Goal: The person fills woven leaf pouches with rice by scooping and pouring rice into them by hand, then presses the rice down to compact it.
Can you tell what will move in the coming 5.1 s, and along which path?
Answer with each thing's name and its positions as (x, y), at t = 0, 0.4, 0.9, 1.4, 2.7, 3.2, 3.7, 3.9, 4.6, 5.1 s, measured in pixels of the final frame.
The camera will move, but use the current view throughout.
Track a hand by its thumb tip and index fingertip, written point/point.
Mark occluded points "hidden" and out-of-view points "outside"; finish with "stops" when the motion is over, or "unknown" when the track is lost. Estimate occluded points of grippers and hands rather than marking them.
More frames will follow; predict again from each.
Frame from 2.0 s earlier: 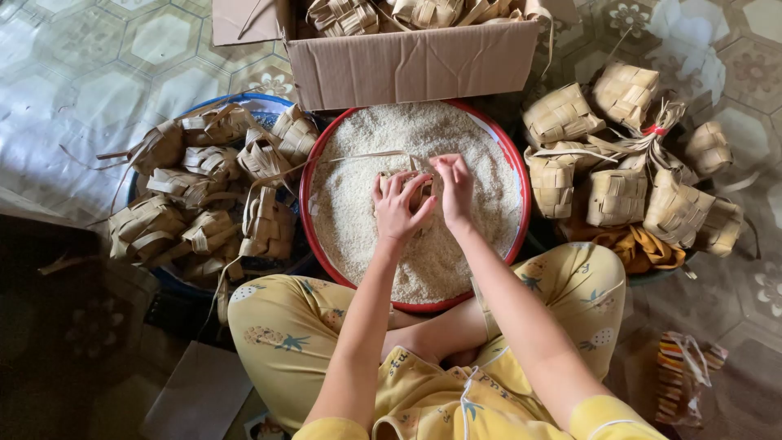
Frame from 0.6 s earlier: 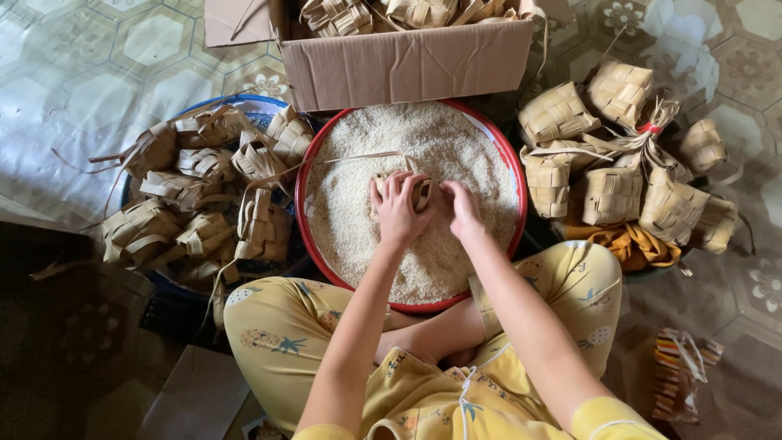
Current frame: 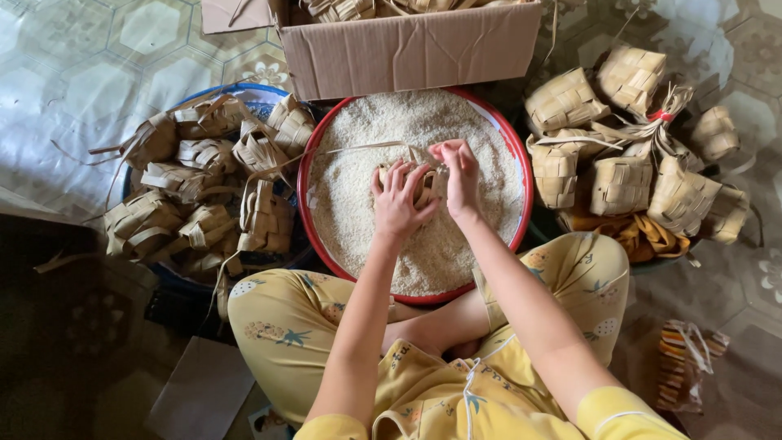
right hand: (444, 144)/(437, 150) (443, 172)/(439, 173) (444, 145)/(431, 151) (449, 175)/(444, 180) (478, 166)/(473, 169) (459, 145)/(451, 147) (458, 176)/(448, 178) (451, 172)/(448, 174) (453, 150)/(446, 154) (475, 168)/(465, 171)

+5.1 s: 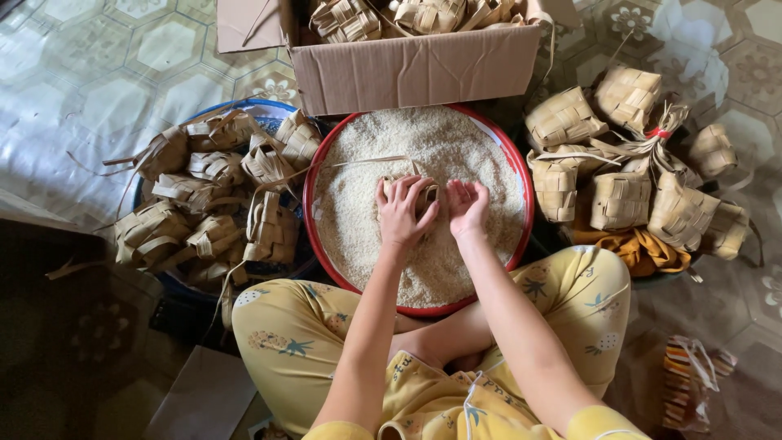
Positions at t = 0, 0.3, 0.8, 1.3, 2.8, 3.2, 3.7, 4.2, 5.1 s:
right hand: (477, 181)/(467, 183) (449, 160)/(437, 164) (448, 194)/(452, 191) (447, 195)/(448, 193) (468, 188)/(461, 190) (440, 172)/(435, 176) (452, 193)/(448, 194) (441, 160)/(435, 165) (441, 203)/(445, 197)

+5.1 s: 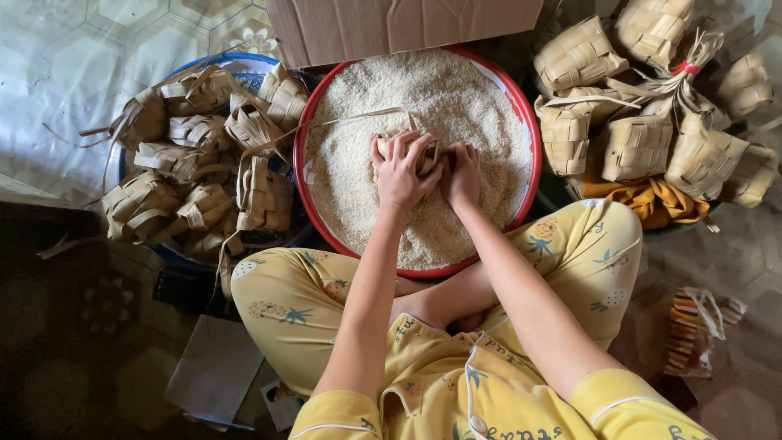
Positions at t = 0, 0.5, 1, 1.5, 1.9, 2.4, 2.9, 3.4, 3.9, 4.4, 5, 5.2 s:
right hand: (441, 161)/(446, 154) (441, 160)/(445, 155) (442, 160)/(446, 156) (443, 161)/(447, 155) (443, 161)/(447, 155) (444, 159)/(448, 156) (443, 159)/(447, 156) (469, 124)/(464, 127) (439, 123)/(447, 122) (456, 142)/(456, 140) (432, 119)/(429, 125) (451, 129)/(452, 132)

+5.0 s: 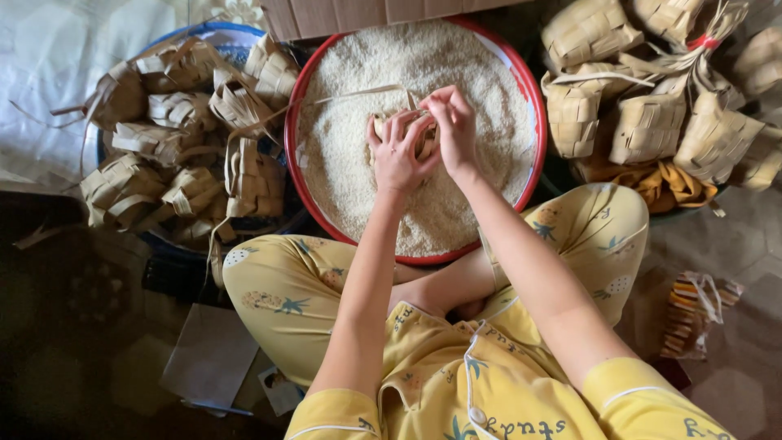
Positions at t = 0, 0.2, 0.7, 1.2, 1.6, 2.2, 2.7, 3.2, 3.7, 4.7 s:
right hand: (428, 95)/(425, 102) (448, 106)/(449, 109) (458, 90)/(448, 95) (442, 122)/(440, 123) (472, 102)/(463, 103) (477, 127)/(479, 125) (471, 140)/(474, 135) (453, 140)/(449, 120) (467, 121)/(476, 98) (441, 133)/(459, 136)

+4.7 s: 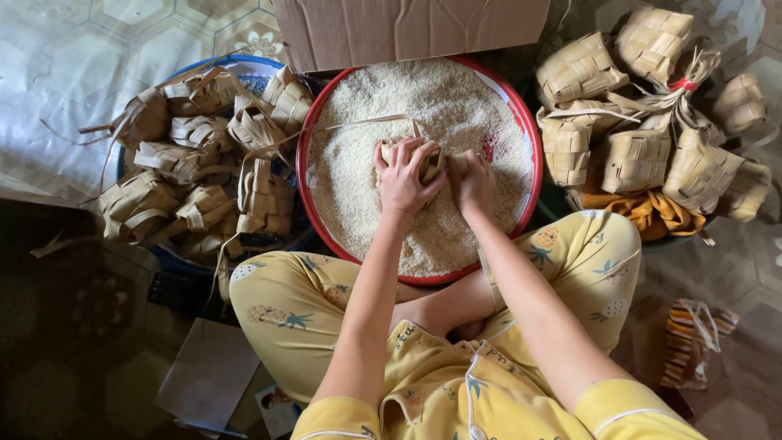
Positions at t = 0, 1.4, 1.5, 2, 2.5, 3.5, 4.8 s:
right hand: (442, 160)/(459, 164) (460, 156)/(460, 170) (464, 152)/(462, 166) (463, 159)/(467, 158) (466, 171)/(462, 164) (456, 156)/(460, 170) (455, 154)/(460, 169)

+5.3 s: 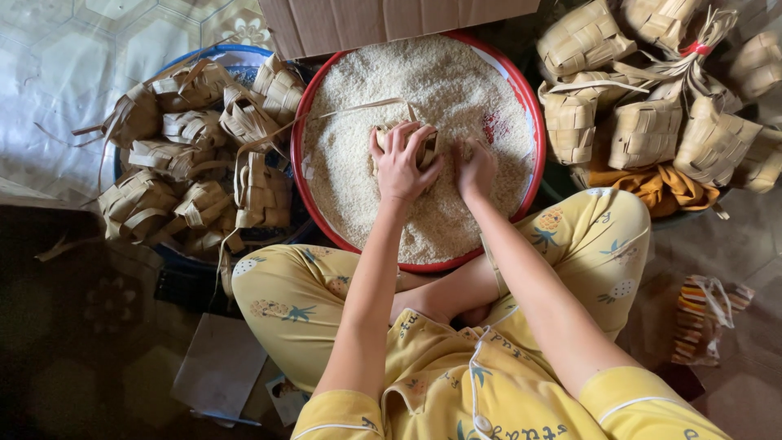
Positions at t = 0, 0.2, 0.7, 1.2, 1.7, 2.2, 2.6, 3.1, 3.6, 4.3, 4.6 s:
right hand: (450, 137)/(458, 152) (455, 138)/(462, 152) (455, 139)/(462, 146) (468, 108)/(461, 118) (432, 107)/(424, 119) (475, 116)/(462, 123) (428, 108)/(416, 121) (445, 126)/(442, 136) (438, 104)/(427, 114) (438, 144)/(442, 142) (438, 144)/(442, 143)

